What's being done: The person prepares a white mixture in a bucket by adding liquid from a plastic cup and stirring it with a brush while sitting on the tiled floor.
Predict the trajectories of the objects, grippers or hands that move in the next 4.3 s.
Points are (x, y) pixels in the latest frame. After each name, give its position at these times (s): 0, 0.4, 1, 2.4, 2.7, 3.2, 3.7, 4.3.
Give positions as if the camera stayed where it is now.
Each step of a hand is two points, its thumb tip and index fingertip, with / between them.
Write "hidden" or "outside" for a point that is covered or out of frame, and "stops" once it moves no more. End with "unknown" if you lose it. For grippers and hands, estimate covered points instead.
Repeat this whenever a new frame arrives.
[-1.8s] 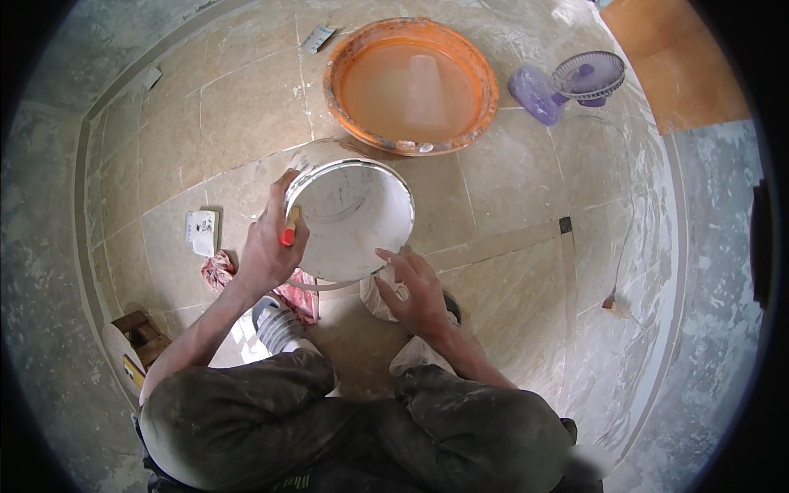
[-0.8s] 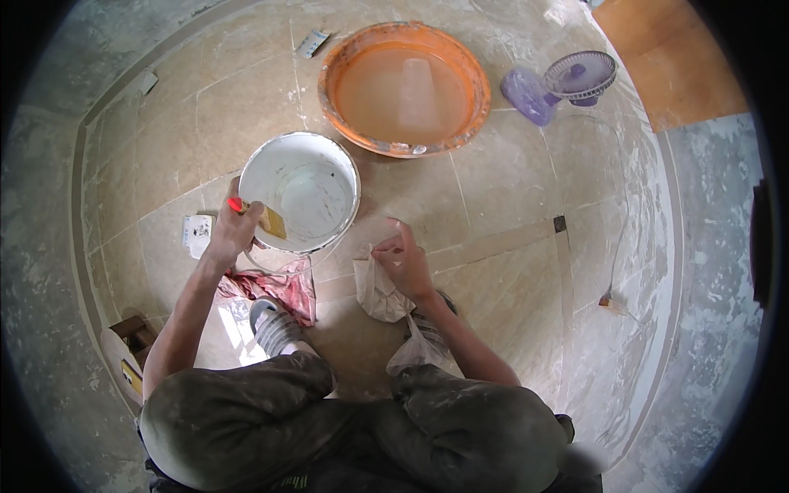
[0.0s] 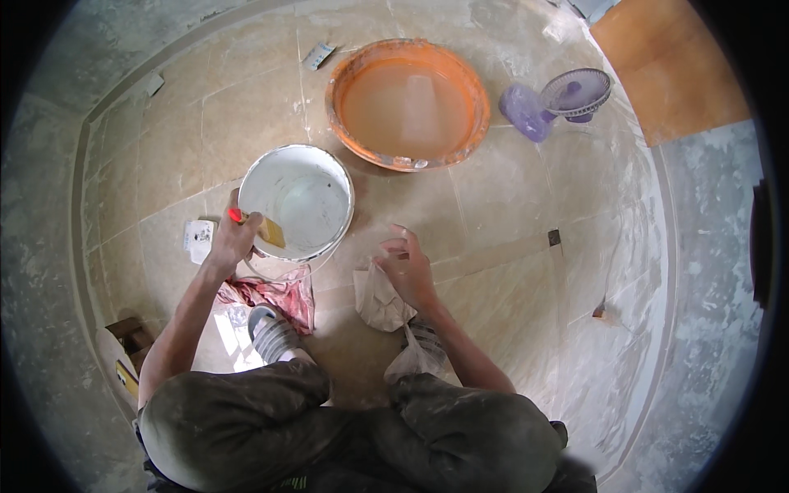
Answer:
white bucket: (296, 202) (292, 205) (325, 203) (311, 202) (309, 201) (310, 202) (311, 203) (296, 173)
paintbrush with red-tipped handle: (259, 227) (243, 217) (287, 200) (262, 206) (260, 209) (262, 208) (261, 211) (252, 191)
clear plastic cup: (420, 108) (420, 108) (420, 108) (397, 110) (400, 125) (402, 122) (413, 130) (404, 127)
left hand: (256, 214)/(250, 188) (253, 207)/(247, 176) (281, 196)/(281, 159) (264, 199)/(261, 167) (265, 204)/(260, 175) (263, 202)/(259, 173) (264, 204)/(260, 175) (250, 175)/(244, 142)
right hand: (380, 258)/(395, 227) (443, 153)/(440, 134) (426, 146)/(418, 129) (425, 117)/(424, 108) (429, 122)/(433, 119) (426, 124)/(432, 120) (426, 126)/(428, 115) (427, 119)/(415, 107)

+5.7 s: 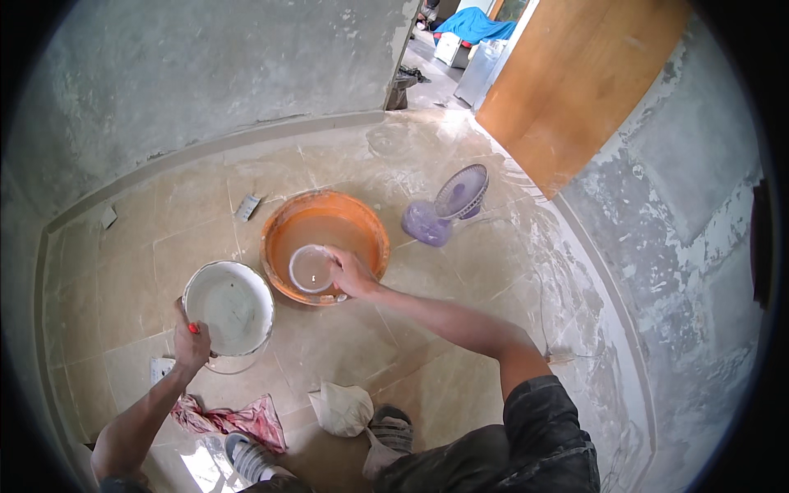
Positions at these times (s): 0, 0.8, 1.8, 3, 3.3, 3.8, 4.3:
white bucket: (228, 308) (217, 293) (219, 293) (227, 289) stops
paintbrush with red-tipped handle: (196, 330) (191, 318) (194, 315) (208, 316) (211, 321) (217, 321) (219, 322)
clear plastic cup: (313, 269) (317, 275) (307, 274) (305, 249) (306, 248) (293, 260) (296, 255)
left hand: (197, 326)/(183, 297) (189, 314)/(174, 288) (196, 315)/(180, 287) (209, 314)/(190, 294) (210, 318)/(176, 290) (218, 322)/(182, 294) (218, 323)/(182, 295)
right hand: (326, 260)/(316, 251) (329, 267)/(325, 259) (323, 264)/(315, 252) (317, 233)/(310, 226) (320, 233)/(311, 224) (309, 247)/(297, 233) (312, 244)/(299, 230)

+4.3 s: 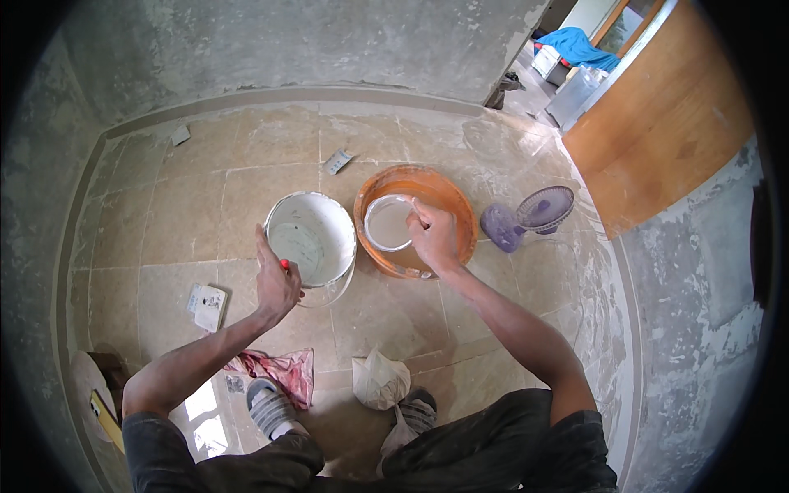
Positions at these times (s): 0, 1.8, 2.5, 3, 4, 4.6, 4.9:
white bucket: (309, 240) (310, 243) (310, 243) (310, 244) (312, 267) (323, 265) (320, 271)
paintbrush with red-tipped handle: (287, 266) (293, 272) (293, 272) (292, 273) (289, 290) stops
left hand: (287, 267)/(255, 230) (293, 274)/(260, 238) (294, 274)/(260, 238) (292, 275)/(260, 237) (283, 289)/(270, 235) (293, 296)/(287, 240) (290, 290)/(286, 239)
right hand: (412, 215)/(402, 199) (401, 220)/(392, 197) (397, 223)/(392, 200) (406, 218)/(402, 197) (343, 269)/(337, 247) (304, 301)/(310, 282) (319, 283)/(323, 279)

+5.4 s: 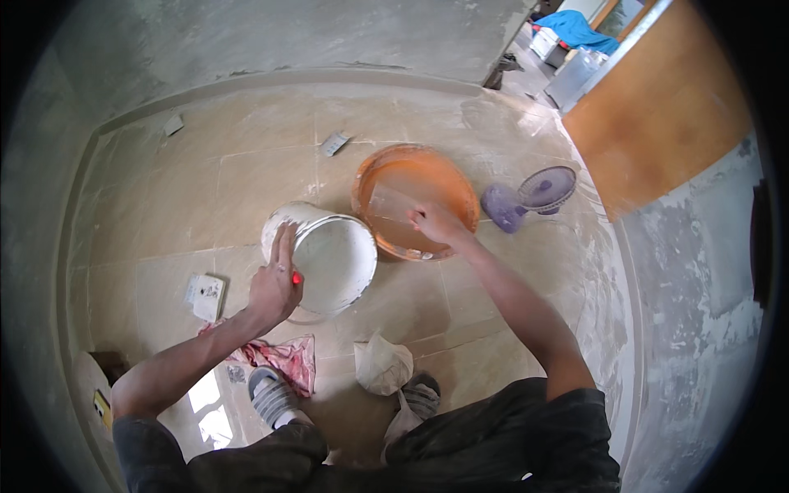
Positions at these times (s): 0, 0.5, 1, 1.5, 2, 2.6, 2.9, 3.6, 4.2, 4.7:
clear plastic cup: (394, 205) (398, 203) (407, 200) (405, 195) (416, 187) stops
right hand: (414, 215)/(413, 221) (425, 231)/(420, 234) (413, 233)/(416, 238) (403, 227)/(411, 230) (405, 225)/(410, 232) (391, 215)/(398, 218) (395, 221)/(395, 222) (388, 237)/(406, 247) (388, 234)/(413, 247) (355, 216)/(363, 209)

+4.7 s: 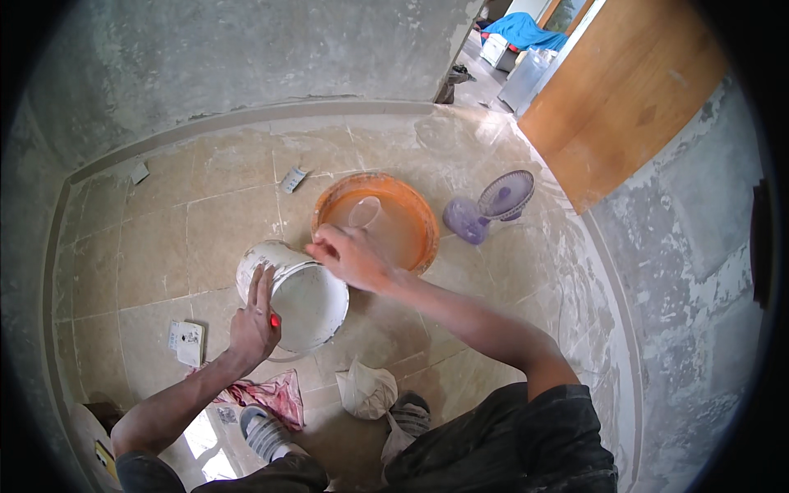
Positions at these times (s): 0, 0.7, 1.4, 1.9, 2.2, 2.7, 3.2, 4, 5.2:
paintbrush with red-tipped handle: (275, 319) (272, 317) (277, 303) (284, 300) (289, 304) (289, 279) (291, 279) (296, 313) (295, 298)
left hand: (269, 318)/(265, 267) (269, 322)/(260, 267) (275, 315)/(263, 267) (265, 309)/(266, 265) (263, 309)/(267, 264) (258, 307)/(263, 262) stops
right hand: (313, 251)/(321, 244) (282, 330)/(277, 308) (278, 313)/(278, 298) (293, 306)/(289, 299) (298, 308)/(296, 305) (299, 290)/(300, 288) (304, 291)/(304, 286) (307, 311)/(309, 308) (300, 298)/(304, 298)

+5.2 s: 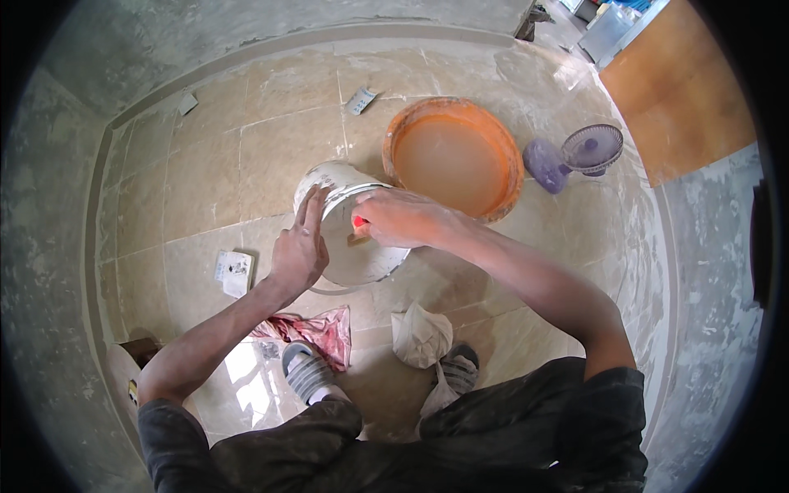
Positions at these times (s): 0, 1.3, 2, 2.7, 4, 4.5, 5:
paintbrush with red-tipped handle: (359, 232) (369, 240) (381, 241) (356, 239) (361, 213) (351, 230) (375, 243)
right hand: (365, 232)/(369, 231) (381, 239)/(381, 236) (391, 239)/(392, 238) (377, 242)/(372, 240) (370, 233)/(368, 232) (366, 228)/(366, 228) (396, 240)/(390, 241)

